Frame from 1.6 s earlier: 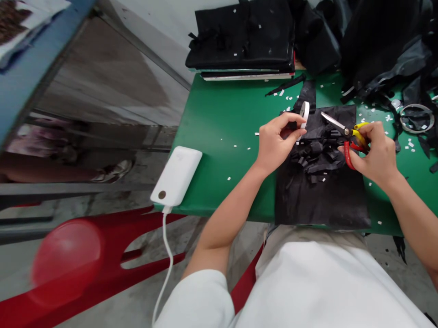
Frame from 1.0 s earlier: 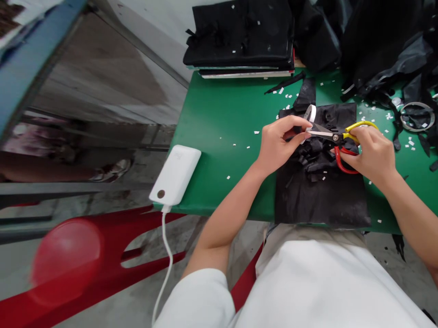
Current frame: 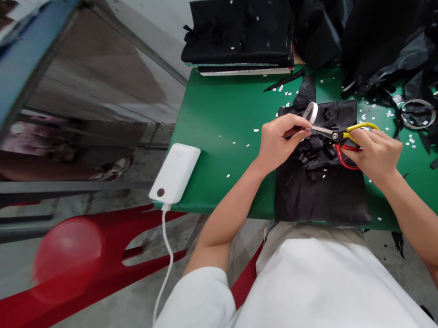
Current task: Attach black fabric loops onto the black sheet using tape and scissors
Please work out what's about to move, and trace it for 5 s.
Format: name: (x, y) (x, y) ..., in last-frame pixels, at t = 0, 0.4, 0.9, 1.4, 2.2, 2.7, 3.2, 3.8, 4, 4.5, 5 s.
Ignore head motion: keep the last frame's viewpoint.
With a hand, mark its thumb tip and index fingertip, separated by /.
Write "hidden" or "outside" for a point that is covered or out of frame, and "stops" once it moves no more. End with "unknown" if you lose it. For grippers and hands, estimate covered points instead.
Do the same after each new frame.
red and yellow handled scissors: (340, 138) (339, 138) (344, 134) (357, 127) (352, 131) stops
white tape roll: (311, 114) (309, 112) (298, 104) (290, 119) (285, 123) stops
left hand: (312, 133)/(311, 129) (311, 130)/(312, 129) (302, 122)/(304, 124) (293, 126)/(299, 122) (332, 167)/(338, 140) (332, 145)/(326, 140) (334, 156)/(329, 136) (332, 159)/(335, 145) (331, 158)/(334, 148) (329, 153)/(326, 139) (326, 153)/(326, 141)
right hand: (340, 142)/(351, 141) (340, 143)/(347, 141) (344, 140)/(352, 135) (356, 136)/(365, 130) (332, 153)/(329, 152) (339, 147)/(339, 149) (332, 147)/(334, 150) (330, 147)/(334, 155) (332, 145)/(334, 155) (327, 155)/(330, 154) (328, 159)/(330, 151)

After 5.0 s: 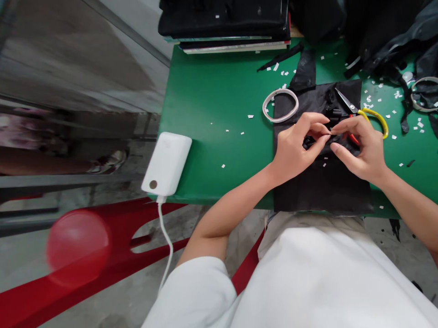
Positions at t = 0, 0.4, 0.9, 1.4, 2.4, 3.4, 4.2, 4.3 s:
small black fabric loop strip: (331, 134) (331, 133) (333, 131) (334, 134) (332, 134) (332, 136) (335, 144) (334, 144)
left hand: (328, 139)/(328, 124) (328, 139)/(329, 125) (329, 133)/(330, 132) (336, 138)/(334, 136) (338, 135)/(325, 131) (333, 138)/(328, 139) (336, 145)/(329, 148) (336, 144)/(329, 147)
right hand: (330, 146)/(332, 136) (330, 137)/(330, 137) (337, 129)/(340, 133) (333, 130)/(337, 135) (333, 135)/(332, 135) (330, 135)/(331, 139) (334, 141)/(339, 151) (333, 141)/(339, 151)

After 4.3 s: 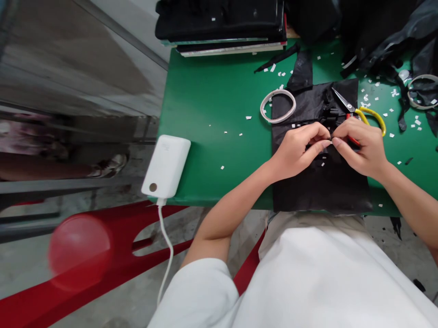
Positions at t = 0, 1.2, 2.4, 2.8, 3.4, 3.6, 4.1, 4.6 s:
right hand: (330, 141)/(337, 150) (330, 143)/(330, 144) (334, 144)/(332, 149) (335, 143)/(333, 148) (335, 140)/(332, 146) (336, 138)/(332, 145) (338, 139)/(333, 144) (335, 140)/(341, 148)

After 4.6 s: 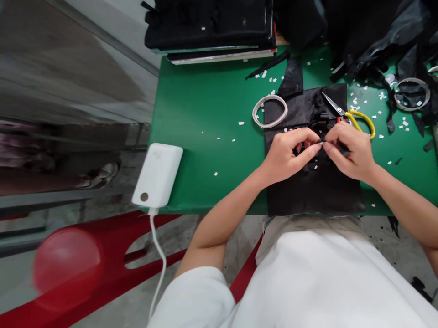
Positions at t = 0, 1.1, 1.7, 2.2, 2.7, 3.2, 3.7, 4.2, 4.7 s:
right hand: (324, 144)/(330, 151) (323, 150)/(328, 156) (322, 152)/(325, 159) (322, 154)/(325, 160) (321, 152)/(325, 160) (322, 153)/(327, 160) (323, 154)/(329, 161) (323, 153)/(328, 160) (318, 152)/(322, 158)

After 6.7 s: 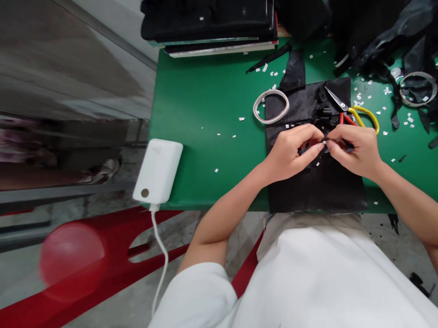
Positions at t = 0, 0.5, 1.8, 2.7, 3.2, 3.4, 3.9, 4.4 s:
small black fabric loop strip: (325, 141) (326, 142) (324, 146) (325, 146) (324, 143) (322, 143) (316, 134) (313, 137)
left hand: (323, 145)/(320, 149) (324, 145)/(321, 149) (323, 148)/(320, 153) (322, 147)/(319, 153) (323, 145)/(319, 148) (321, 144)/(316, 147) (319, 133)/(308, 135) (324, 128)/(302, 132)
right hand: (327, 142)/(330, 151) (328, 143)/(332, 150) (327, 147)/(325, 152) (330, 143)/(328, 151) (334, 138)/(333, 147) (337, 136)/(336, 146) (354, 112)/(366, 119) (327, 143)/(319, 140)

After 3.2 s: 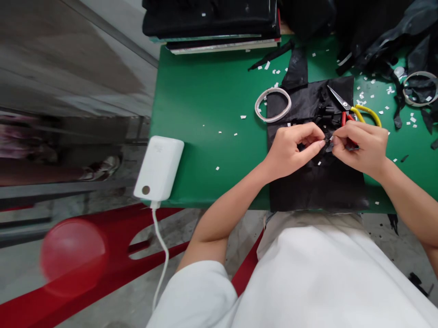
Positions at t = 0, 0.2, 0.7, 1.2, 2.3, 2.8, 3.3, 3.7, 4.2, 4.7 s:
small black fabric loop strip: (326, 142) (325, 141) (319, 133) (316, 136) (324, 135) (326, 134) (324, 136) (325, 135) (325, 134) (318, 132)
left hand: (325, 144)/(321, 147) (323, 143)/(318, 146) (321, 132)/(311, 133) (328, 126)/(304, 130) (326, 130)/(315, 128) (330, 131)/(316, 129) (333, 135)/(320, 133) (334, 137)/(321, 135) (337, 139)/(319, 137) (316, 128)/(317, 135)
right hand: (336, 137)/(336, 146) (340, 135)/(339, 145) (357, 111)/(369, 119) (329, 142)/(322, 139) (330, 136)/(335, 144) (335, 147)/(337, 151) (328, 132)/(334, 140) (329, 130)/(335, 139) (328, 130)/(335, 140) (338, 131)/(329, 132)

